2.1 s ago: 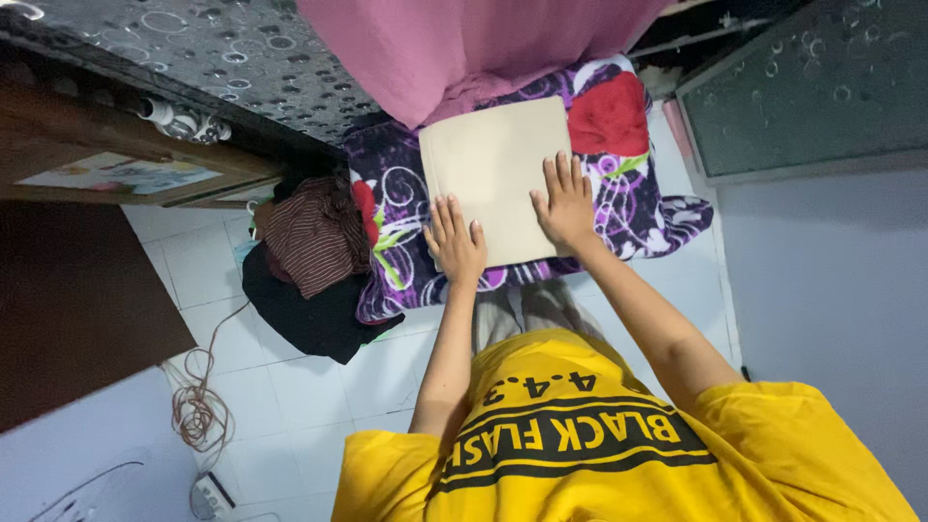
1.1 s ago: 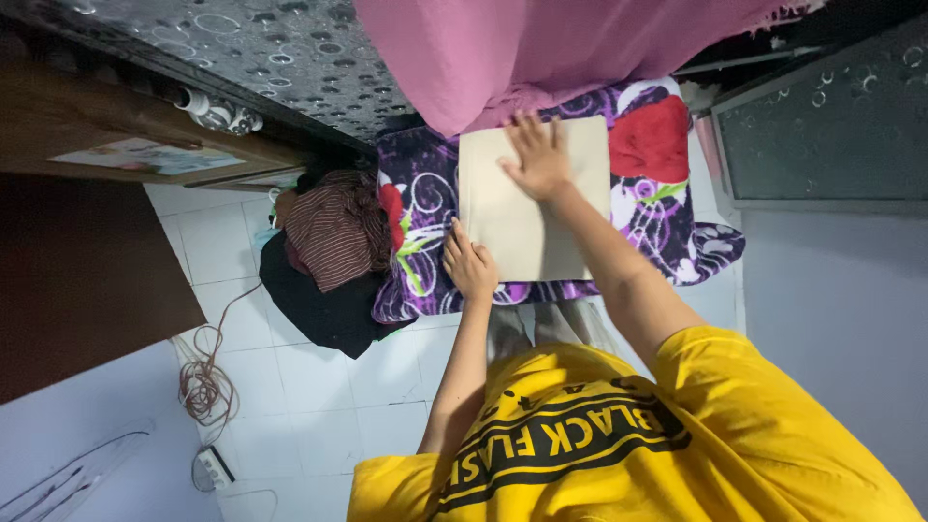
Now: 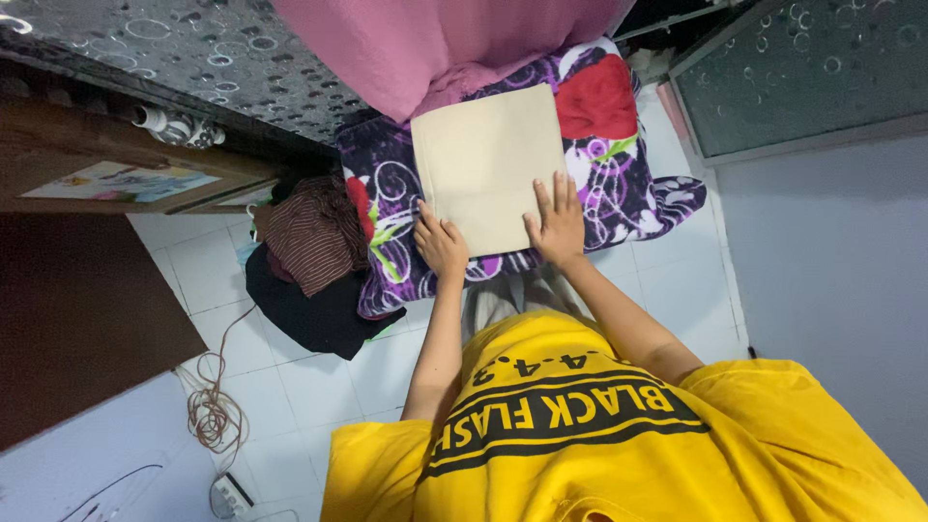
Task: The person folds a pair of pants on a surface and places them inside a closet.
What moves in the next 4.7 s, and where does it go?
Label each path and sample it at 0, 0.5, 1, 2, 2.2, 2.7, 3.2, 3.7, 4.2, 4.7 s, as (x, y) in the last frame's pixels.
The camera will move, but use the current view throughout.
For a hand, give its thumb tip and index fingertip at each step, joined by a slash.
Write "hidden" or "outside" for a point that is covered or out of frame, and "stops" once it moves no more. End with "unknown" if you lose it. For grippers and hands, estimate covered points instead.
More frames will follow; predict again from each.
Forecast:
beige pants: (489, 171) (483, 170) (490, 171) (512, 134) (510, 158) (505, 177) (497, 180) (495, 180) (502, 176) (506, 177)
left hand: (446, 221)/(418, 201) (439, 194)/(419, 206) (445, 186)/(443, 185) (504, 179)/(492, 130) (521, 207)/(516, 163) (499, 179)/(478, 146) (418, 187)/(411, 191) (402, 182)/(399, 185) (405, 181)/(398, 179) (400, 181)/(388, 173)
right hand: (525, 216)/(538, 179) (531, 177)/(529, 168) (543, 164)/(540, 161) (527, 149)/(494, 149) (600, 127)/(568, 120) (544, 140)/(553, 110) (526, 113)/(529, 103) (519, 77)/(528, 76) (456, 248)/(459, 232) (463, 263)/(463, 252)

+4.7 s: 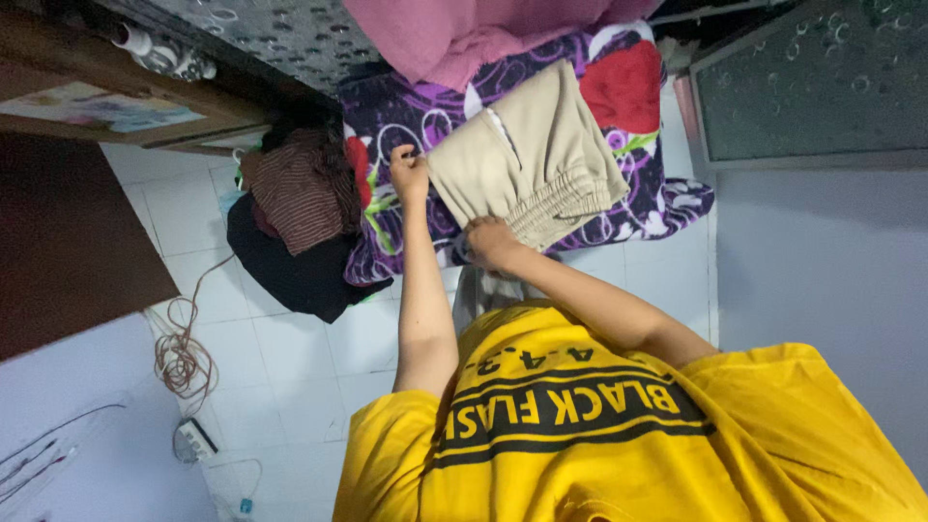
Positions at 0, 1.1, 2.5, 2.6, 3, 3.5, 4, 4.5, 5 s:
left hand: (416, 147)/(403, 137) (516, 265)/(533, 202) (539, 240)/(545, 205) (549, 247)/(544, 207) (541, 218)/(526, 183) (532, 233)/(524, 193) (532, 231)/(524, 189) (559, 241)/(556, 188) (544, 225)/(541, 174)
right hand: (472, 241)/(473, 230) (572, 221)/(557, 165) (587, 207)/(572, 172) (577, 191)/(564, 161) (549, 184)/(551, 154) (534, 173)/(542, 138) (525, 116)/(546, 72) (562, 141)/(601, 117) (582, 148)/(580, 146)

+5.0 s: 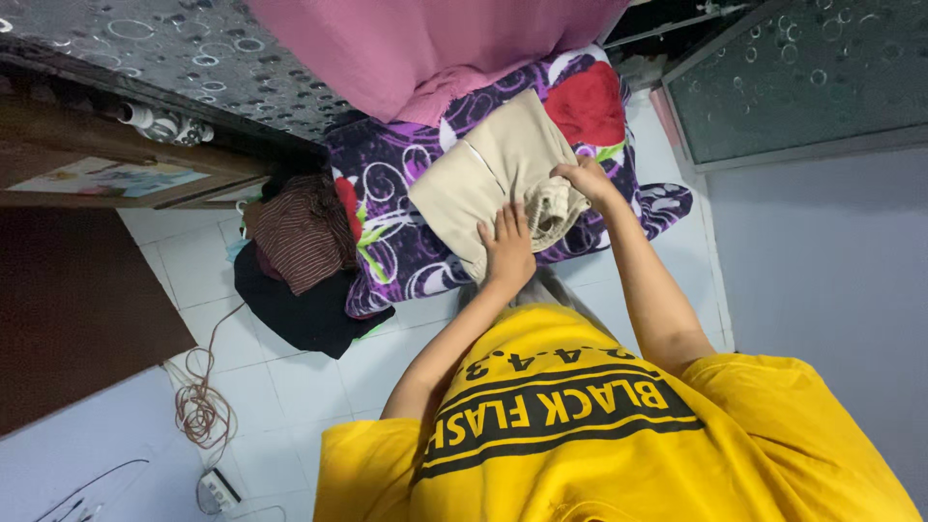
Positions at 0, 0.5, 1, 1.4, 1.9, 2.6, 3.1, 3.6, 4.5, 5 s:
beige pants: (499, 181) (512, 169) (479, 161) (481, 167) (477, 169) (477, 165) (477, 166) (480, 163) (474, 171) (475, 177)
left hand: (526, 248)/(516, 200) (468, 206)/(458, 166) (446, 200)/(434, 197) (456, 216)/(439, 212) (447, 262)/(432, 253) (437, 244)/(434, 240) (428, 228)/(422, 224) (422, 224)/(424, 211) (466, 213)/(445, 183) (462, 171)/(440, 143)
right hand: (555, 172)/(554, 169) (588, 82)/(580, 88) (549, 168)/(553, 170) (543, 193)/(566, 184) (474, 258)/(465, 223) (469, 213)/(459, 187) (476, 210)/(465, 182) (461, 251)/(432, 242) (513, 188)/(524, 152) (482, 181)/(482, 150)

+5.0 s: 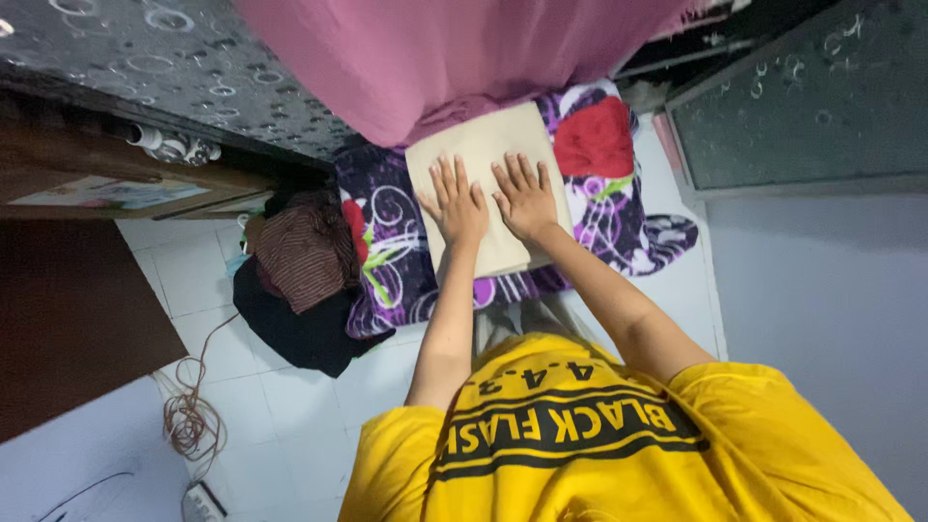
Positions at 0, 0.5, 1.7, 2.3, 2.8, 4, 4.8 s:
left hand: (477, 185)/(457, 156) (476, 185)/(452, 157) (420, 161)/(411, 164) (414, 139)/(411, 148) (417, 164)/(389, 155) (461, 179)/(422, 157) (459, 182)/(420, 159)
right hand: (497, 196)/(498, 164) (501, 143)/(513, 109) (452, 290)/(440, 277) (443, 274)/(441, 265) (448, 299)/(433, 279) (505, 120)/(517, 92) (509, 121)/(527, 95)

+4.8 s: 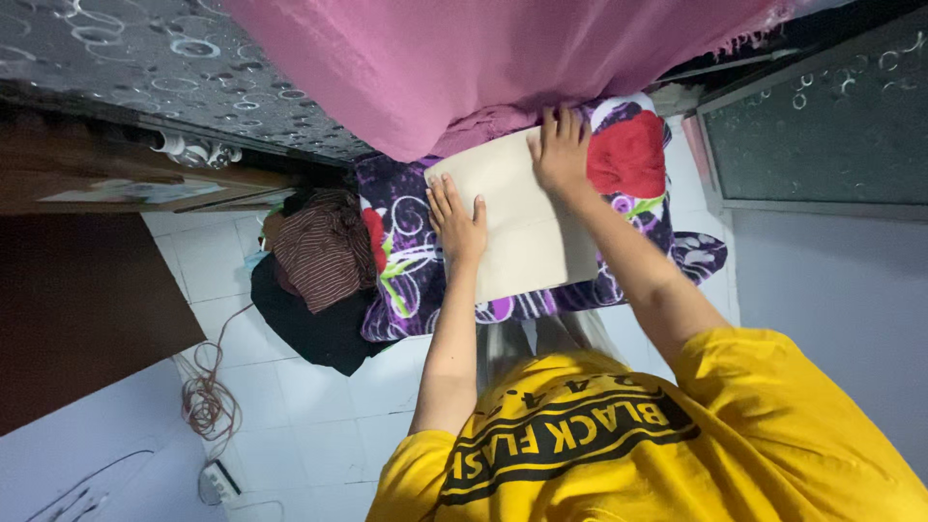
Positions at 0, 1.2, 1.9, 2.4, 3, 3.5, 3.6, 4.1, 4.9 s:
beige pants: (512, 215) (507, 208) (513, 202) (518, 205) (520, 201) (511, 199) (510, 198) (527, 197) (533, 206)
left hand: (482, 200)/(444, 176) (495, 256)/(479, 227) (456, 245)/(442, 237) (459, 247)/(454, 247) (454, 245)/(451, 242) (453, 246)/(449, 243) (458, 241)/(449, 240) (489, 223)/(479, 226) (461, 164)/(472, 162)
right hand: (534, 139)/(554, 113) (522, 258)/(526, 226) (482, 260)/(480, 224) (459, 202)/(451, 168) (515, 180)/(535, 145) (553, 236)/(572, 202) (563, 223)/(601, 193) (581, 198)/(602, 191) (574, 140)/(586, 135)

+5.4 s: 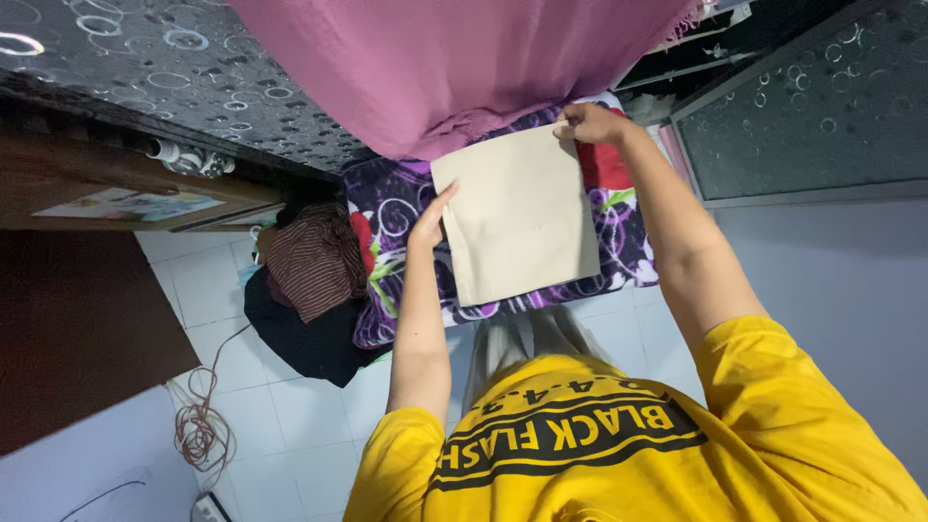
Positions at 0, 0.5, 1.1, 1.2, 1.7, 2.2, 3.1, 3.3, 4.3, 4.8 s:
left hand: (455, 184)/(466, 184) (459, 185)/(430, 182) (456, 187)/(440, 163) (457, 186)/(440, 163) (504, 238)/(478, 209) (459, 259)/(434, 246) (456, 272)/(453, 272) (457, 272)/(453, 272) (452, 264)/(449, 267) (444, 250)/(443, 252)
right hand: (555, 133)/(559, 130) (541, 141)/(540, 119) (531, 163)/(542, 130) (522, 179)/(533, 147) (548, 234)/(558, 204) (509, 264)/(501, 234) (443, 173)/(428, 150) (464, 203)/(441, 174) (499, 153)/(520, 119) (431, 200)/(420, 173)

